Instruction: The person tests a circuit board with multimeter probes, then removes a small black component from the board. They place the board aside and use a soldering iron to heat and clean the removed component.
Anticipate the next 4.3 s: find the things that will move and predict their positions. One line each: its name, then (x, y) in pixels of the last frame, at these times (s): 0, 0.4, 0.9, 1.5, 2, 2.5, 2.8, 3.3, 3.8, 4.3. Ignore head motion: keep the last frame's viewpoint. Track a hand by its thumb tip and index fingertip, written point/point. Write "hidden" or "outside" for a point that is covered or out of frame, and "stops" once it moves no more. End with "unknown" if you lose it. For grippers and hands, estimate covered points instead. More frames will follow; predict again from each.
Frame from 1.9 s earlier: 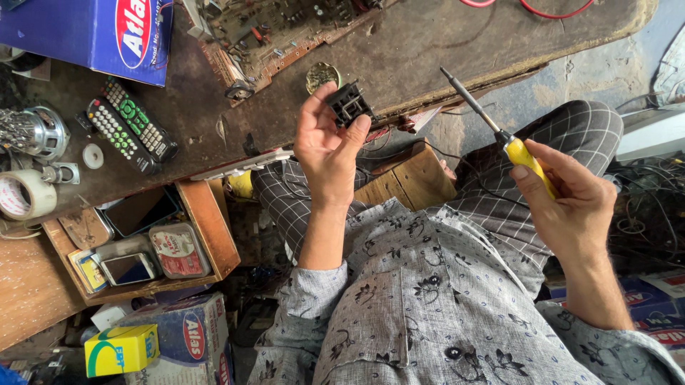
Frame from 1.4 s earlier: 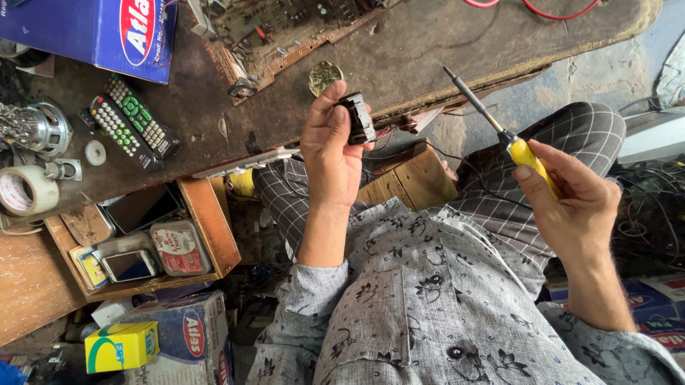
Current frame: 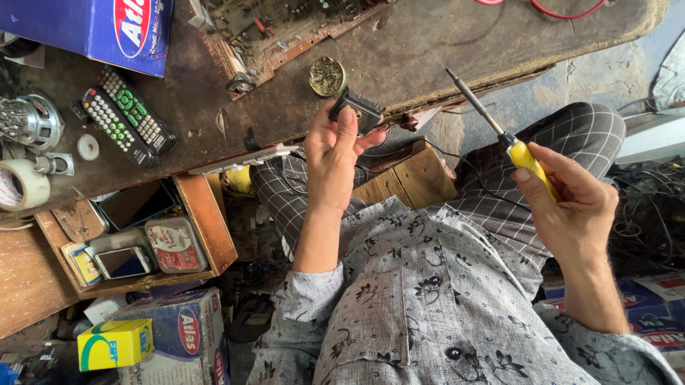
small black connector component: (359, 111) (360, 114) (363, 111) (368, 111) (370, 113) (357, 115) (360, 120) (364, 122) (379, 122) (360, 110)
yellow-handled soldering iron: (505, 139) (480, 156) (472, 157) (475, 157) (472, 154) (495, 134) (466, 150) (463, 152) (500, 120) (480, 152)
left hand: (349, 112)/(359, 105) (352, 115)/(351, 95) (365, 123)/(359, 98) (378, 131)/(370, 104) (382, 132)/(372, 106) (343, 115)/(351, 99) (339, 112)/(356, 101) (349, 116)/(363, 102) (373, 123)/(375, 105) (359, 120)/(354, 96)
right hand: (521, 173)/(534, 147) (506, 184)/(516, 158) (495, 183)/(505, 156) (499, 184)/(508, 159) (496, 181)/(504, 156) (515, 165)/(524, 140) (492, 176)/(499, 152) (487, 176)/(492, 151) (506, 158)/(515, 133) (505, 175)/(512, 155)

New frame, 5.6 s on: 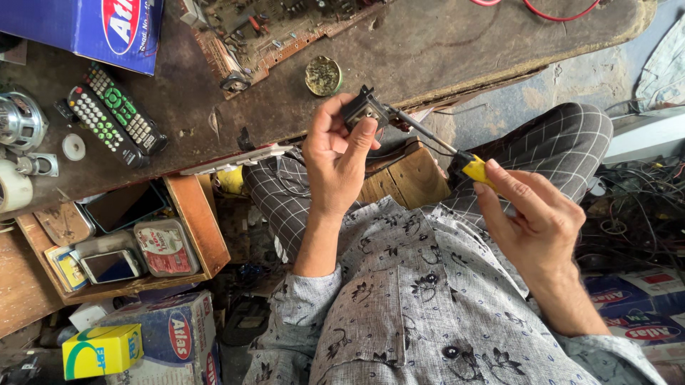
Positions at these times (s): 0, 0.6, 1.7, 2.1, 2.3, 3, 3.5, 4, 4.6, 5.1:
small black connector component: (365, 110) (345, 113) (351, 114) (361, 124) (366, 121) (367, 117) (369, 117) (364, 118) (368, 121) (375, 131)
yellow-handled soldering iron: (461, 158) (468, 162) (497, 144) (496, 148) (495, 149) (480, 164) (490, 155) (477, 165) (485, 153) (473, 151)
left hand: (370, 123)/(359, 101) (336, 117)/(335, 89) (352, 134)/(347, 107) (375, 156)/(364, 132) (385, 154)/(380, 137) (379, 142)/(383, 139) (379, 143)/(382, 142) (376, 143)/(380, 142) (379, 146)/(385, 147) (384, 154)/(390, 153)
right hand: (483, 184)/(492, 162) (492, 184)/(498, 163) (517, 177)/(531, 154) (514, 179)/(527, 156) (514, 179)/(528, 156) (506, 188)/(513, 163) (512, 179)/(520, 156) (501, 187)/(509, 162) (507, 177)/(519, 157) (500, 176)/(508, 155)

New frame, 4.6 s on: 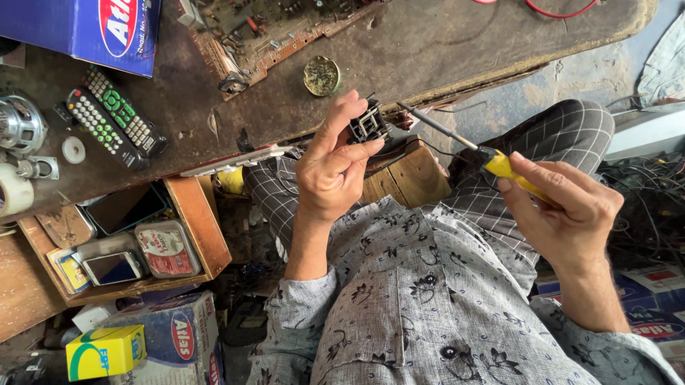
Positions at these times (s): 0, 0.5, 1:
small black connector component: (367, 122) (374, 131) (349, 114)
left hand: (377, 146)/(384, 147) (383, 154)/(388, 153) (333, 120)/(332, 103)

